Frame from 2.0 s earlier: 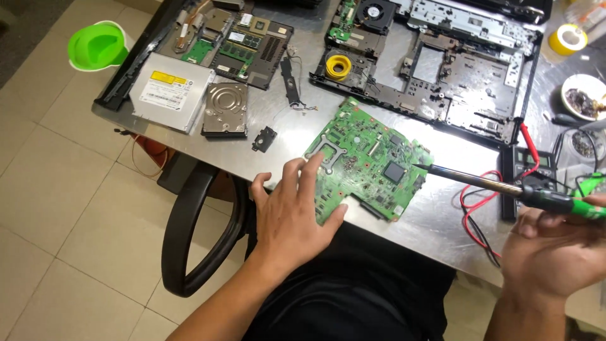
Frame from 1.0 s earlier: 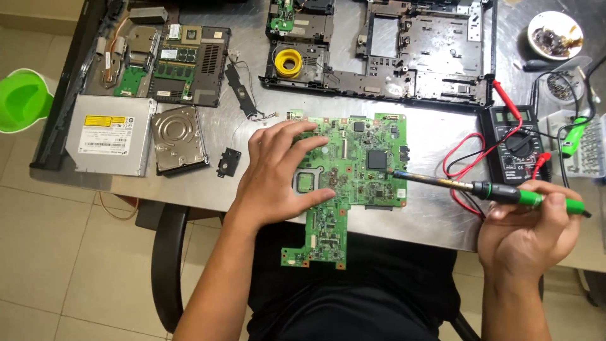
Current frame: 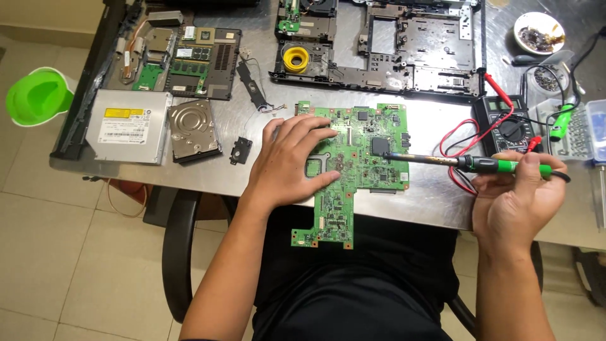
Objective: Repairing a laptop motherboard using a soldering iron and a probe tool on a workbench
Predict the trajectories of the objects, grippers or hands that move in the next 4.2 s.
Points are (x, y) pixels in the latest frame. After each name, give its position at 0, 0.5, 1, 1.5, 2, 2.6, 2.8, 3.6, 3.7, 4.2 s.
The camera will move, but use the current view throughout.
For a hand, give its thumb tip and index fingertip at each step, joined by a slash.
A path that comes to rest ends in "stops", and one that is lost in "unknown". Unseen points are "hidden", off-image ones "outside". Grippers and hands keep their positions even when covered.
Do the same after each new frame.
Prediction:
green and black soldering iron: (476, 164) (464, 172) (458, 174) (456, 173) (456, 173) (457, 174) (462, 173) (457, 171) stops
right hand: (534, 153)/(534, 164) (519, 166)/(523, 175) (504, 169)/(514, 175) (500, 168)/(509, 174) (501, 169)/(510, 175) (501, 169)/(508, 176) (508, 168)/(516, 175) (506, 162)/(514, 171) stops

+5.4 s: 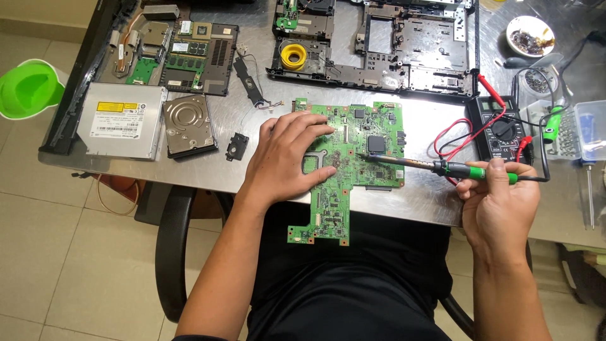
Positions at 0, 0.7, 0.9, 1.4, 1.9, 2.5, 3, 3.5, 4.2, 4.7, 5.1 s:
green and black soldering iron: (450, 169) (449, 169) (450, 168) (452, 168) (450, 169) (463, 167) (477, 168) (473, 167) stops
right hand: (497, 159)/(504, 169) (494, 161)/(503, 169) (494, 160)/(503, 169) (495, 161)/(505, 169) (492, 161)/(503, 169) (514, 165)/(521, 172) (548, 172)/(529, 170) (541, 164)/(526, 164) (537, 159)/(529, 171) (536, 153)/(527, 168) (540, 153)/(522, 166)

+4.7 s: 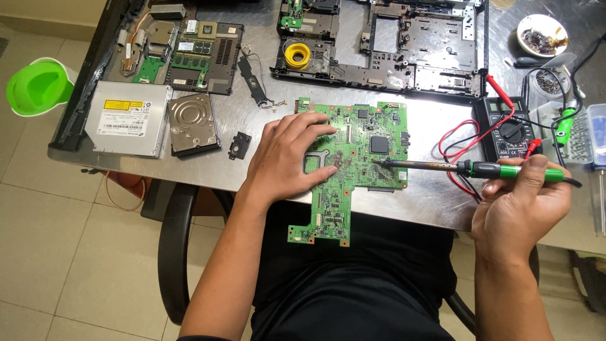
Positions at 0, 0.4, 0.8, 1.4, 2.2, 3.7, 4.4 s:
right hand: (544, 156)/(534, 172) (548, 157)/(529, 169) (545, 156)/(531, 169) (544, 155)/(531, 170) (547, 154)/(537, 167) (545, 143)/(533, 157) (555, 144)/(540, 156)

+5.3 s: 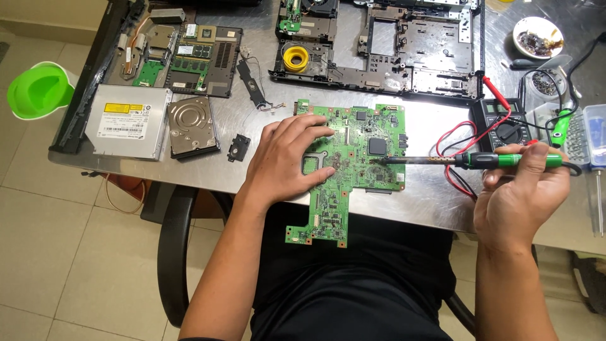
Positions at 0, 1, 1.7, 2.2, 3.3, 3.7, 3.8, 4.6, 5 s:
green and black soldering iron: (475, 161) (473, 159) (476, 160) (475, 159) (476, 158) (477, 155) (477, 153) (478, 145) (478, 152)
right hand: (543, 143)/(534, 155) (541, 142)/(532, 151) (545, 141)/(535, 152) (543, 140)/(537, 154) (544, 138)/(537, 149) (542, 134)/(535, 145) (540, 129)/(535, 141) (543, 119)/(536, 126) (545, 124)/(539, 137)

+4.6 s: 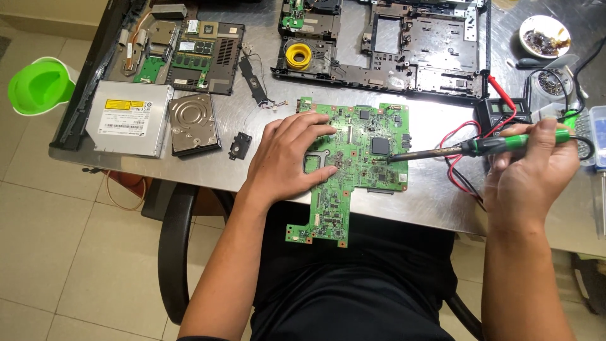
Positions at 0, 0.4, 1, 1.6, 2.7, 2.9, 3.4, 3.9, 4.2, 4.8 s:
green and black soldering iron: (482, 146) (482, 153) (480, 157) (482, 158) (478, 160) (478, 161) (476, 159) (479, 158) (479, 157) (479, 153)
right hand: (549, 120)/(542, 127) (552, 125)/(544, 138) (550, 136)/(543, 147) (555, 137)/(548, 148) (547, 141)/(540, 151) (548, 142)/(540, 152) (546, 141)/(536, 151) (549, 139)/(541, 150) (548, 137)/(541, 147) (546, 130)/(540, 143)

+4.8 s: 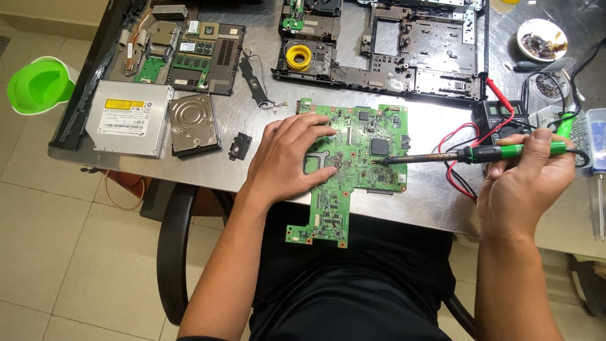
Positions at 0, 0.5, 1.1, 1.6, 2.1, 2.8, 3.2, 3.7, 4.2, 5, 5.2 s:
right hand: (544, 131)/(538, 143) (546, 133)/(540, 143) (546, 133)/(538, 144) (545, 133)/(537, 144) (542, 135)/(536, 145) (544, 135)/(537, 146) (543, 134)/(536, 145) (545, 134)/(538, 145) (559, 134)/(550, 145) (553, 131)/(545, 144) (547, 131)/(543, 144)

